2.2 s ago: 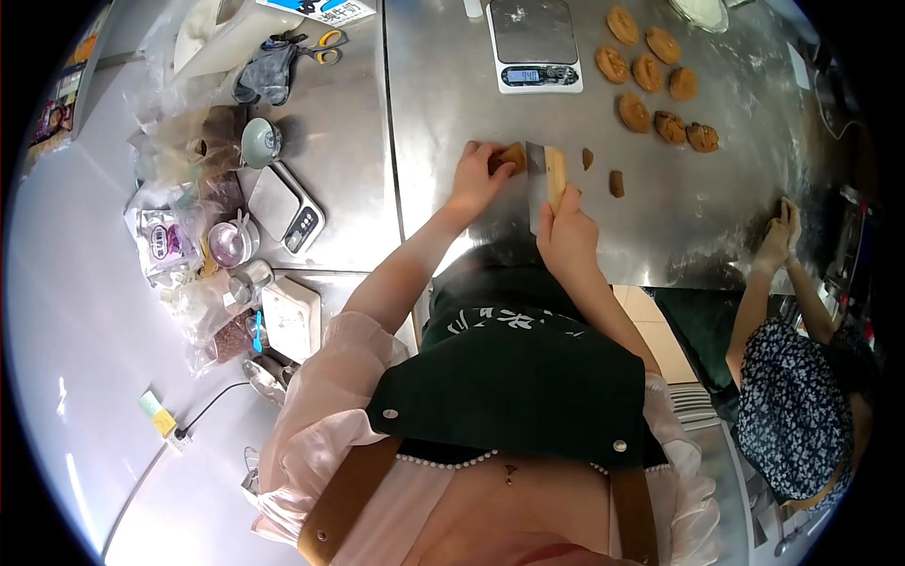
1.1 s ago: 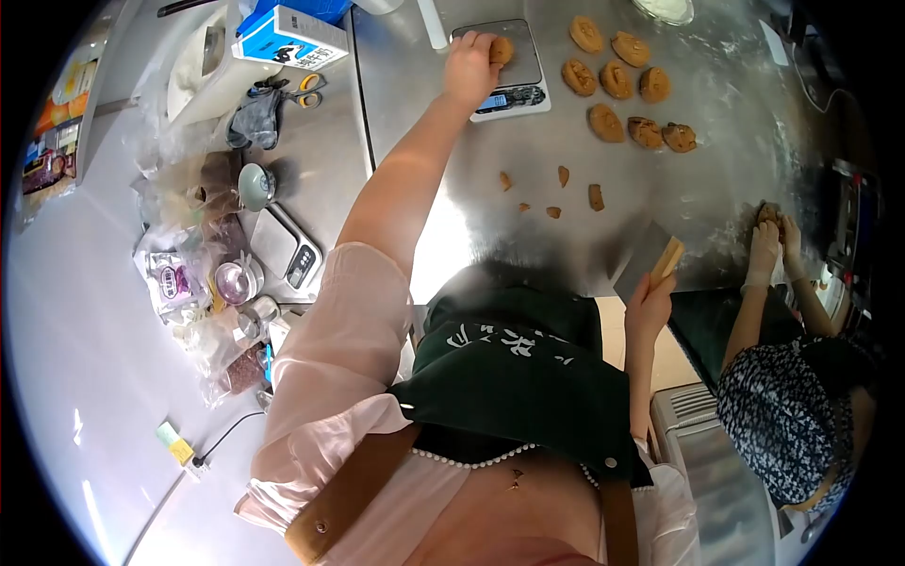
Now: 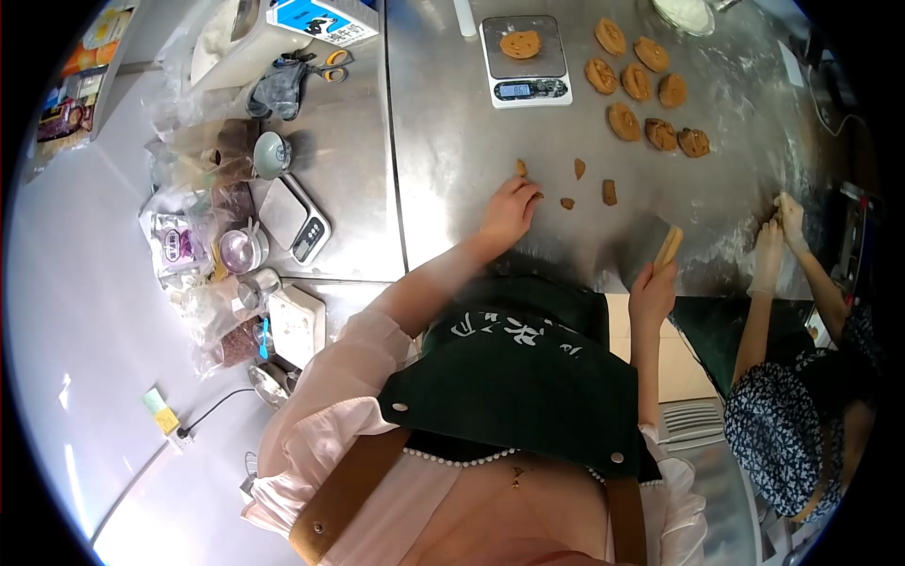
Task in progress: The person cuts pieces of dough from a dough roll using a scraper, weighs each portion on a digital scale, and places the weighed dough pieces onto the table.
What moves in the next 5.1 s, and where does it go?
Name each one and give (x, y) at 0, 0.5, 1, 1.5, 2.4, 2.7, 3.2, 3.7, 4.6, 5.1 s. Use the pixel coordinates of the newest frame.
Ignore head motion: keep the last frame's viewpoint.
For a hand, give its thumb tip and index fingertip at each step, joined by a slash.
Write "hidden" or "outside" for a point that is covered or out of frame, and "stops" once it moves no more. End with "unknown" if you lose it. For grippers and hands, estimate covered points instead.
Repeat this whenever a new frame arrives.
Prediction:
metal dough scraper with wooden handle: (655, 248) (652, 251) (657, 248) (658, 251) (657, 251) (657, 251) (660, 251) (662, 255) (657, 246) (572, 197)
wedge scrap of brown dough: (520, 167) (520, 167) (520, 167) (520, 167) (521, 170) (522, 169) (525, 166) (525, 166) (539, 177) (546, 183)
left hand: (533, 199)/(539, 188) (563, 211)/(569, 201) (516, 51)/(517, 45) (496, 97)/(503, 76) (511, 168)/(526, 158) (528, 186)/(534, 180) (518, 67)/(520, 63) (503, 47)/(515, 27) (523, 179)/(527, 173) (546, 192)/(546, 179)
right hand: (648, 263)/(669, 257) (648, 264)/(669, 260) (652, 264)/(673, 259) (652, 267)/(673, 261) (652, 266)/(673, 260) (652, 266)/(673, 259) (655, 263)/(674, 260) (657, 266)/(674, 264) (650, 259)/(672, 253) (572, 223)/(587, 207)

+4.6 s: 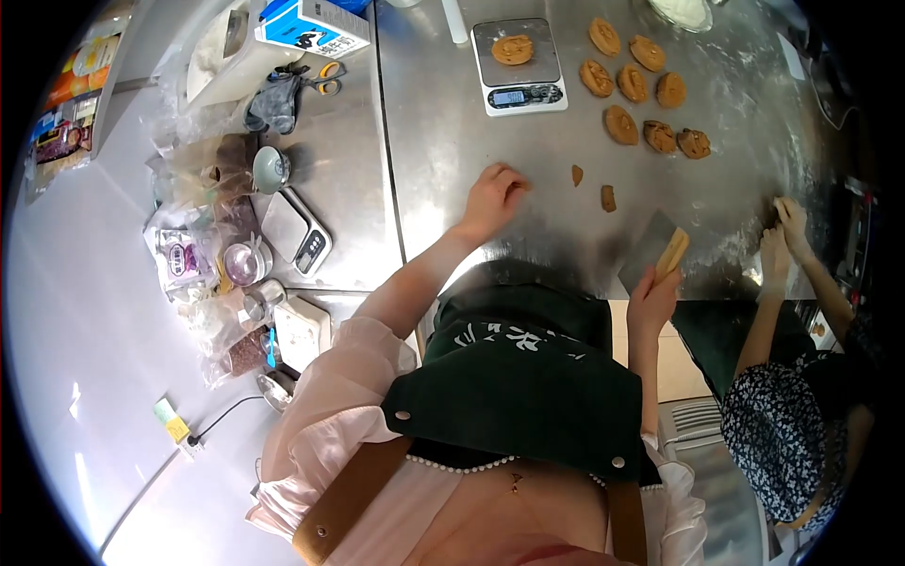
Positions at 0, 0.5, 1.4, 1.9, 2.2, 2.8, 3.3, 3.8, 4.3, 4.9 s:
metal dough scraper with wooden handle: (656, 252) (568, 206) (619, 252) (615, 249) (614, 249) (606, 247) (606, 246) (610, 249) (586, 209) (568, 195)
thin sliver of brown dough: hidden hidden hidden hidden hidden hidden hidden (493, 39) (557, 183) (559, 182)
left hand: (520, 189)/(523, 183) (543, 200)/(543, 187) (547, 194)/(555, 189) (491, 45)/(493, 31) (485, 54)/(495, 32) (445, 93)/(449, 73) (483, 72)/(484, 57) (486, 42)/(486, 37) (552, 186)/(557, 172) (532, 154)/(534, 147)
right hand: (649, 266)/(671, 259) (569, 232)/(584, 216) (615, 272)/(635, 258) (608, 269)/(630, 254) (604, 269)/(624, 252) (601, 272)/(619, 255) (601, 271)/(619, 254) (603, 271)/(621, 254) (583, 234)/(602, 217) (567, 217)/(584, 203)

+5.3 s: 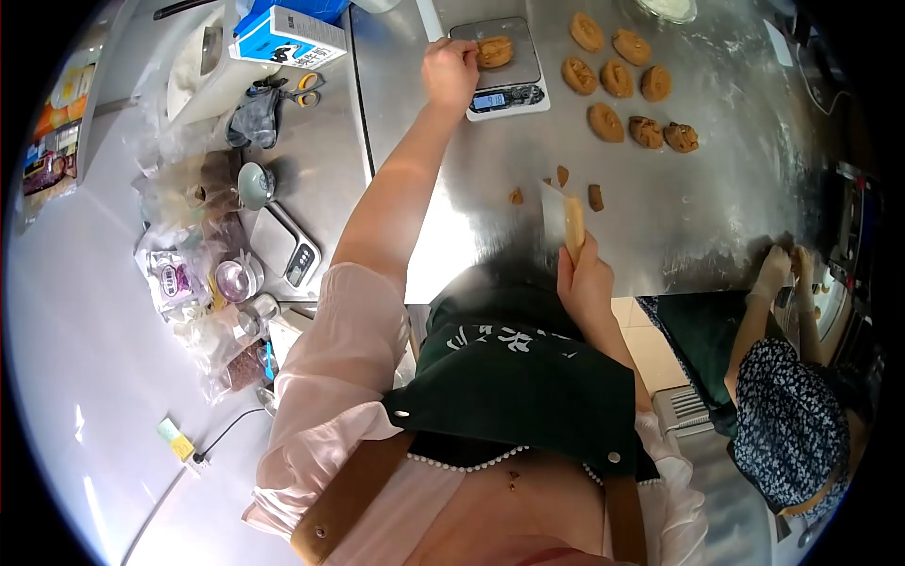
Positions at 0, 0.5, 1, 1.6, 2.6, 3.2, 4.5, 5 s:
metal dough scraper with wooden handle: (564, 222) (597, 251) (593, 246) (592, 245) (594, 247) (626, 249) (637, 258) (640, 261)
oval slice of brown dough: (493, 52) (493, 52) (493, 52) (493, 52) (502, 51) (636, 84) (706, 111) (706, 111)
rectangular scrap of brown dough: (595, 197) (595, 197) (595, 197) (595, 197) (595, 197) (595, 197) (610, 212) (621, 233)
left hand: (470, 49)/(473, 43) (434, 93)/(438, 77) (465, 137)/(470, 131) (546, 191)/(550, 184) (501, 69)/(493, 27) (637, 89)/(658, 75) (604, 221)/(613, 211) (613, 242)/(622, 229)
right hand: (562, 252)/(580, 229) (595, 275)/(611, 255) (591, 272)/(606, 253) (592, 272)/(607, 254) (588, 272)/(604, 253) (624, 279)/(642, 261) (625, 281)/(647, 269) (632, 286)/(652, 272)

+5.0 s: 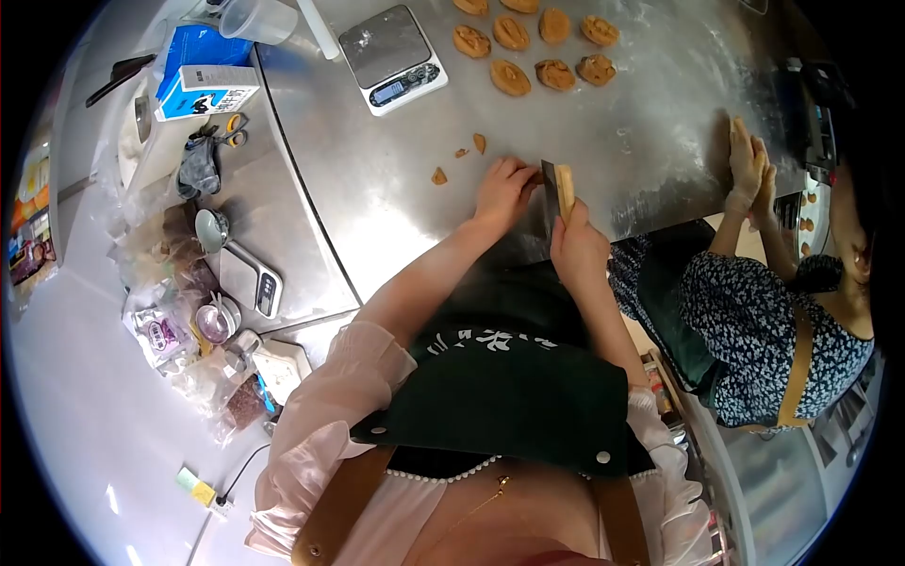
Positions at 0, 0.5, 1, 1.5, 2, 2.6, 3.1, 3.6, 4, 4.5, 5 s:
metal dough scraper with wooden handle: (557, 194) (554, 198) (535, 195) (521, 200) (550, 182) (574, 193) (557, 184) (591, 192) (581, 188) (598, 202) (618, 205)
teardrop scrap of brown dough: (479, 143) (479, 143) (479, 143) (479, 143) (479, 143) (479, 143) (478, 127) (469, 127) stops
left hand: (532, 186)/(536, 171) (522, 194)/(523, 184) (517, 198)/(521, 188) (502, 198)/(504, 190) (467, 199)/(477, 191) (450, 140)/(458, 132) (468, 130)/(470, 124) (426, 168)/(427, 162) (470, 171)/(469, 153) (561, 108)/(553, 66) (613, 77)/(594, 32)
right hand: (557, 220)/(573, 201) (554, 224)/(571, 205) (533, 222)/(547, 208) (523, 224)/(537, 208) (546, 206)/(566, 192) (570, 212)/(588, 201) (555, 207)/(575, 191) (589, 207)/(608, 198) (580, 204)/(598, 193) (595, 219)/(614, 210) (615, 221)/(631, 211)

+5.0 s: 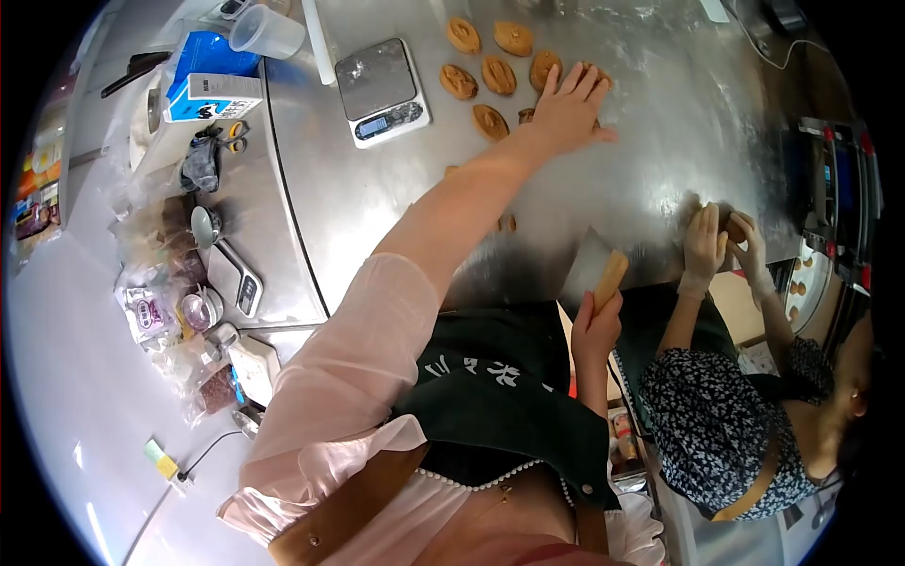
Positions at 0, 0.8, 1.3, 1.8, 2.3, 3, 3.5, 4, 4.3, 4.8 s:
metal dough scraper with wooden handle: (595, 276) (574, 256) (510, 246) (557, 272) (556, 274) (407, 228) (394, 219) (501, 237) (468, 202) (451, 165)
wedge scrap of brown dough: (405, 211) (405, 211) (405, 214) hidden hidden (398, 218) (390, 219) (382, 219) stops
left hand: (616, 132)/(602, 78) (430, 79)/(433, 74) (405, 220)/(402, 209) (436, 216)/(437, 178) (411, 191)/(415, 178) (404, 221)/(400, 213) (397, 221)/(396, 217) (422, 179)/(426, 167) (446, 168)/(446, 159) (430, 167)/(440, 161)
right hand: (589, 293)/(609, 283) (571, 277)/(590, 264) (507, 267)/(530, 249) (552, 287)/(576, 277) (551, 291)/(574, 281) (420, 255)/(428, 238) (411, 247)/(414, 228) (500, 257)/(518, 241) (469, 226)/(487, 211) (452, 189)/(469, 180)

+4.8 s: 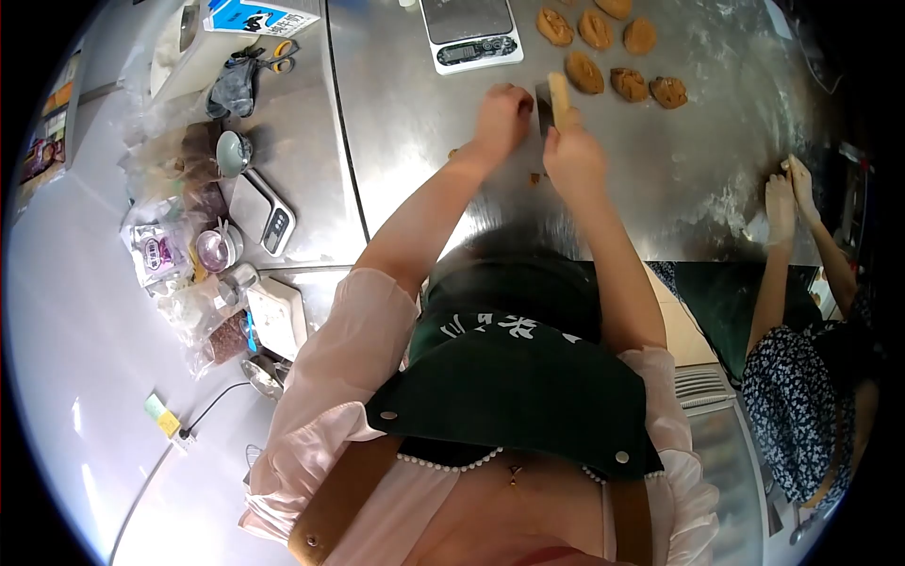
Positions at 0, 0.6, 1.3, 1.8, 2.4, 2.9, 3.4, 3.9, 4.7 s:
metal dough scraper with wooden handle: (553, 106) (653, 232) (647, 236) (647, 233) (650, 230) (641, 220) (646, 223) (626, 215) (644, 220)
left hand: (520, 106)/(532, 102) (540, 101)/(544, 100) (428, 135)/(427, 129) (493, 147)/(493, 140) (471, 150)/(475, 141) (467, 186)/(473, 178) (523, 190)/(522, 181) (548, 184)/(548, 157) (550, 159)/(556, 153)
right hand: (551, 131)/(568, 125) (651, 243)/(669, 236) (644, 248)/(664, 240) (645, 244)/(664, 236) (647, 245)/(665, 237) (638, 237)/(658, 226) (641, 241)/(660, 230) (621, 237)/(642, 222) (641, 237)/(660, 226)

